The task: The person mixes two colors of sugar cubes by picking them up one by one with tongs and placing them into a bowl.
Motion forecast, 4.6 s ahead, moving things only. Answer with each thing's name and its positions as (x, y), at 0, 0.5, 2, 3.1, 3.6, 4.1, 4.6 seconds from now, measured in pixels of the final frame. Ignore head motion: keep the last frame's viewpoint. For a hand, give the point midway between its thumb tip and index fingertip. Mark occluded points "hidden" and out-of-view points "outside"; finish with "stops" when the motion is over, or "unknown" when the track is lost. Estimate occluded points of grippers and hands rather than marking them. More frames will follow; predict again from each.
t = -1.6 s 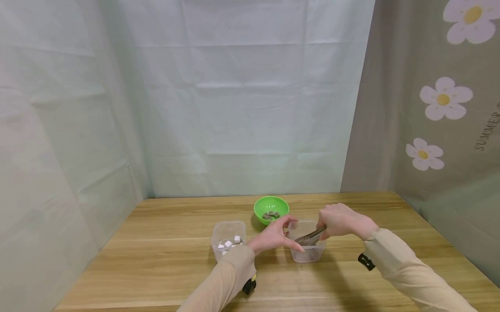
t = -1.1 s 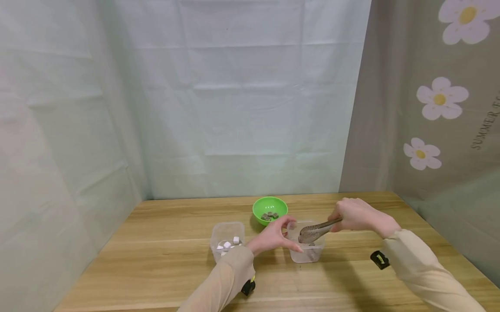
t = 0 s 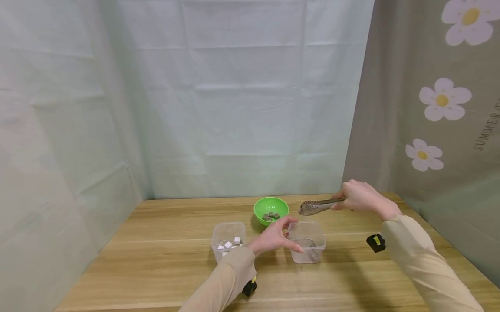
metal tongs: (320, 205) (304, 199) (320, 207) (316, 231) (315, 234) (315, 227) (317, 223)
brown sugar cube: (301, 212) (289, 207) hidden hidden hidden hidden hidden
right hand: (323, 206) (307, 201) (327, 210) (320, 223) (317, 223) (321, 222) (322, 225)

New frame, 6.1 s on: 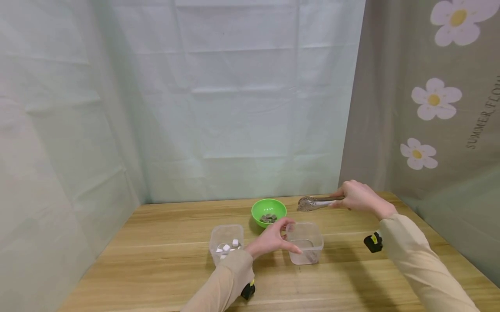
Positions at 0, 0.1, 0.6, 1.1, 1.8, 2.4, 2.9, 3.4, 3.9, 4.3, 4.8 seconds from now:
metal tongs: (319, 202) (315, 200) (299, 198) (294, 201) (307, 200) (320, 210) (316, 224) (314, 234) stops
brown sugar cube: (299, 209) (296, 207) (283, 206) (280, 210) hidden hidden hidden hidden hidden hidden hidden
right hand: (321, 203) (318, 201) (300, 200) (295, 202) (308, 201) (327, 212) (321, 222) (319, 229) stops

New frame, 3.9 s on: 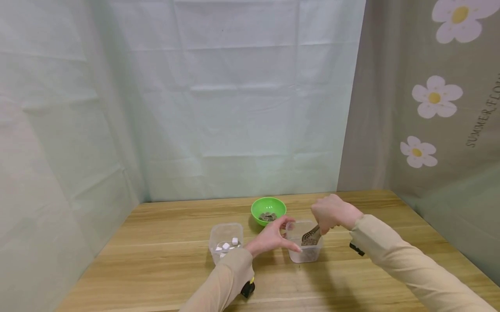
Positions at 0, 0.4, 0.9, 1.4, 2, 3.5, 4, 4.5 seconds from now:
metal tongs: (313, 234) (313, 235) (313, 234) (317, 226) (324, 219) (294, 198) (296, 198) (309, 200)
brown sugar cube: hidden hidden hidden (302, 238) (307, 228) (280, 207) hidden hidden
right hand: (317, 229) (316, 229) (320, 230) (320, 227) (328, 218) (296, 201) (297, 201) (311, 200)

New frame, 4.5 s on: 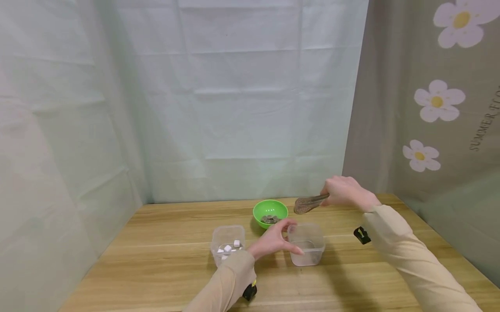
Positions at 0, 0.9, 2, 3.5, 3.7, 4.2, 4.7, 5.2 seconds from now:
metal tongs: (311, 203) (317, 226) (315, 239) (318, 227) (320, 221) (312, 202) (293, 201) (291, 196)
brown sugar cube: hidden hidden hidden (301, 238) (302, 232) (293, 210) (279, 209) hidden
right hand: (313, 203) (323, 221) (314, 226) (321, 227) (323, 221) (314, 204) (295, 202) (291, 201)

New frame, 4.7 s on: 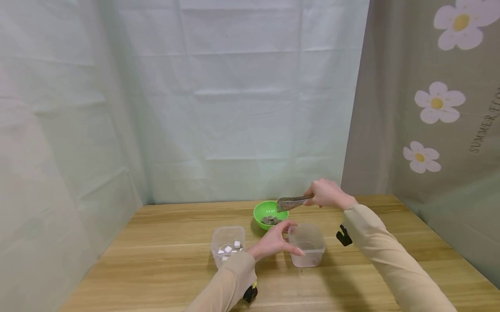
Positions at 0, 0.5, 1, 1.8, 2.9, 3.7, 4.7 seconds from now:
metal tongs: (294, 202) (292, 197) (308, 197) (322, 225) (318, 241) (313, 233) (320, 224)
right hand: (295, 202) (292, 202) (313, 207) (329, 228) (320, 234) (321, 231) (324, 225)

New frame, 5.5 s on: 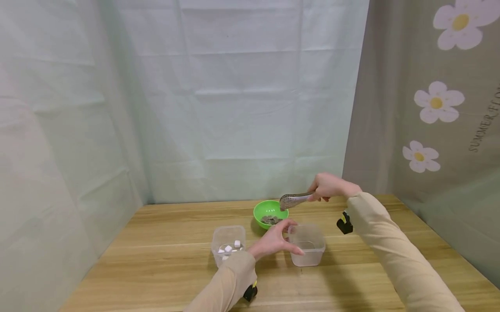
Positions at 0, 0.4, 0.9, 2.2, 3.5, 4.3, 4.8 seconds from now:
metal tongs: (298, 198) (290, 202) (294, 193) (303, 201) (288, 205) (272, 216) (260, 221)
left hand: (291, 238) (291, 238) (292, 237) (289, 233) (242, 221) (214, 225) (215, 236)
right hand: (304, 201) (292, 203) (293, 200) (299, 207) (287, 218) (271, 227) (259, 230)

